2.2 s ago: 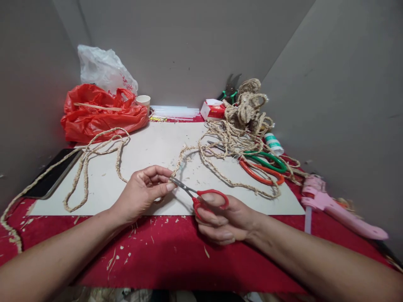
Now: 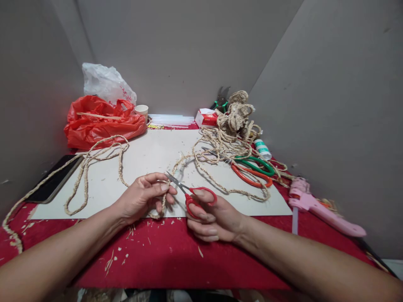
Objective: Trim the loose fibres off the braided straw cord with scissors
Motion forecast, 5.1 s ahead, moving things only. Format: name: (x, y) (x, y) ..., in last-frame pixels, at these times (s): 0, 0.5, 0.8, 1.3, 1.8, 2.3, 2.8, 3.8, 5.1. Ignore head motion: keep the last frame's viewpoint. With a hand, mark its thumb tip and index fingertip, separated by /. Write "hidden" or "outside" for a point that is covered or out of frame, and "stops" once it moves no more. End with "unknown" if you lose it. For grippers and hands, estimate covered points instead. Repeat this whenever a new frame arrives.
red-handled scissors: (188, 193) (191, 194) (189, 192) (186, 199) (184, 197) (186, 196) (186, 198) (194, 190) (241, 153)
braided straw cord: (171, 176) (169, 175) (170, 176) (164, 171) (168, 173) (165, 176) (167, 175) (162, 174) (187, 191)
left hand: (170, 187)/(169, 183) (167, 183)/(167, 180) (167, 185)/(169, 181) (162, 177)/(161, 176) (167, 181)/(165, 181) (169, 184)/(165, 191) (167, 180)/(165, 182) (159, 172)/(163, 174) (178, 200)/(179, 204)
right hand: (194, 191)/(209, 218) (198, 194)/(211, 223) (195, 194)/(209, 218) (186, 204)/(194, 228) (186, 201)/(195, 225) (187, 201)/(205, 219) (183, 205)/(201, 223) (193, 195)/(206, 217) (240, 150)/(222, 160)

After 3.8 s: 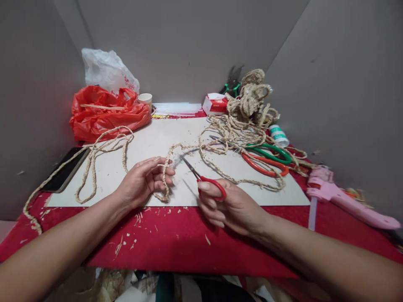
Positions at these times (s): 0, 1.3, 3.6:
red-handled scissors: (200, 179) (254, 138) (245, 145)
braided straw cord: (167, 164) (193, 180) (217, 176)
left hand: (164, 162)/(168, 164) (184, 189)/(184, 193) outside
right hand: (199, 183)/(213, 206) (253, 134)/(232, 146) (240, 143)/(220, 153)

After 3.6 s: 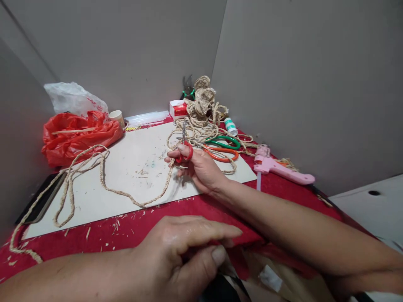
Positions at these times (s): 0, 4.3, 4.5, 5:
red-handled scissors: (184, 146) (178, 154) (180, 154) (182, 154)
braided straw cord: (169, 174) (178, 185) (173, 191) (175, 175)
white paper tissue: hidden hidden (256, 133) (260, 154)
right hand: (178, 145)/(171, 155) (169, 155)/(169, 167) (172, 153)/(173, 166) (176, 147)/(172, 160)

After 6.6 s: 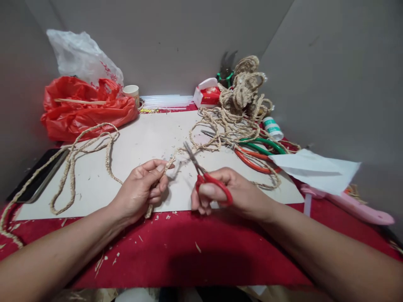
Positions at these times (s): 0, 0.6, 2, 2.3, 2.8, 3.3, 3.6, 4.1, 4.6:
red-handled scissors: (203, 175) (193, 181) (190, 186) (190, 186) (202, 159) (201, 159) (209, 153) (202, 158) (218, 161)
braided straw cord: (170, 163) (165, 161) (171, 167) (171, 168) (174, 169) (186, 181) (185, 183) (188, 185) (173, 165)
left hand: (166, 167)/(168, 168) (164, 166)/(170, 169) (172, 172)/(168, 179) (173, 174)/(171, 180) (175, 176)/(175, 179) (186, 193)/(183, 186) (166, 167)/(166, 181) (189, 193)/(182, 194) (172, 172)/(174, 174)
right hand: (198, 186)/(200, 206) (197, 191)/(210, 192) (194, 195)/(209, 202) (195, 195)/(211, 203) (193, 165)/(192, 180) (189, 170)/(190, 174) (196, 164)/(195, 167) (192, 172)/(194, 174) (209, 169)/(203, 188)

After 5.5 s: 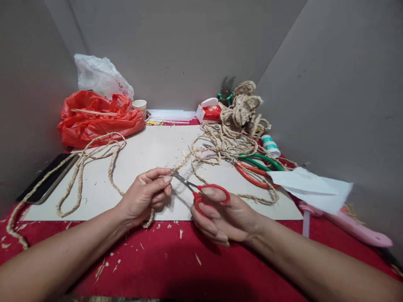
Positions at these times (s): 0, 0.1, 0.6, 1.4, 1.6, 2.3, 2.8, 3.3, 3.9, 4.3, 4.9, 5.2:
red-handled scissors: (198, 190) (198, 190) (198, 190) (194, 196) (191, 197) (189, 201) (198, 187) (213, 166) (208, 177) (207, 187) (194, 191) (192, 193)
braided straw cord: (174, 171) (174, 171) (174, 171) (170, 173) (172, 175) (174, 180) (171, 177) (188, 190) (190, 199) (182, 177) (175, 173) (176, 175)
left hand: (173, 179)/(173, 176) (173, 179)/(172, 175) (173, 180)/(172, 177) (164, 182)/(168, 179) (165, 184)/(171, 183) (166, 187)/(172, 185) (166, 181)/(166, 181) (184, 196)/(186, 197) (191, 198)/(190, 207) (180, 184)/(184, 186) (174, 179)/(172, 181) (174, 183)/(174, 184)
right hand: (204, 190)/(217, 216) (203, 188)/(218, 214) (202, 194)/(222, 217) (184, 209)/(207, 216) (189, 208)/(207, 215) (194, 211)/(210, 217) (193, 195)/(213, 209) (207, 169)/(197, 179) (202, 189)/(189, 196) (196, 198)/(210, 212) (197, 203)/(212, 210) (197, 204)/(207, 209)

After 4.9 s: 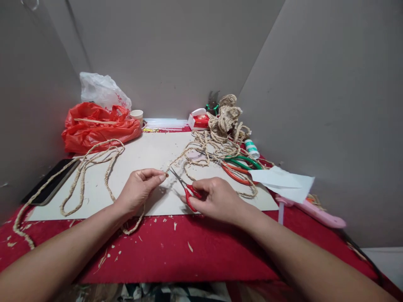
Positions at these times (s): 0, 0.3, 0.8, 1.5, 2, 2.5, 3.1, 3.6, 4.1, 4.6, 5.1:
red-handled scissors: (186, 188) (185, 190) (188, 195) (186, 197) (183, 198) (184, 197) (183, 197) (183, 197) (191, 174) (196, 168) (195, 181)
braided straw cord: (169, 171) (170, 174) (170, 180) (168, 183) (167, 182) (167, 181) (168, 183) (168, 183) (173, 182) (178, 187) (168, 174)
left hand: (168, 177)/(167, 179) (169, 180)/(168, 182) (169, 185)/(169, 187) (168, 185)/(164, 189) (168, 187)/(163, 191) (167, 186)/(165, 187) (167, 189)/(165, 189) (168, 190)/(165, 190) (172, 186)/(169, 190) (177, 194)/(180, 194) (170, 179)/(168, 183)
right hand: (189, 198)/(202, 203) (189, 199)/(198, 203) (192, 204)/(200, 205) (190, 205)/(201, 209) (186, 204)/(197, 209) (188, 204)/(197, 210) (188, 206)/(203, 213) (188, 205)/(199, 212) (183, 182)/(184, 193) (192, 172)/(182, 181) (185, 189)/(193, 200)

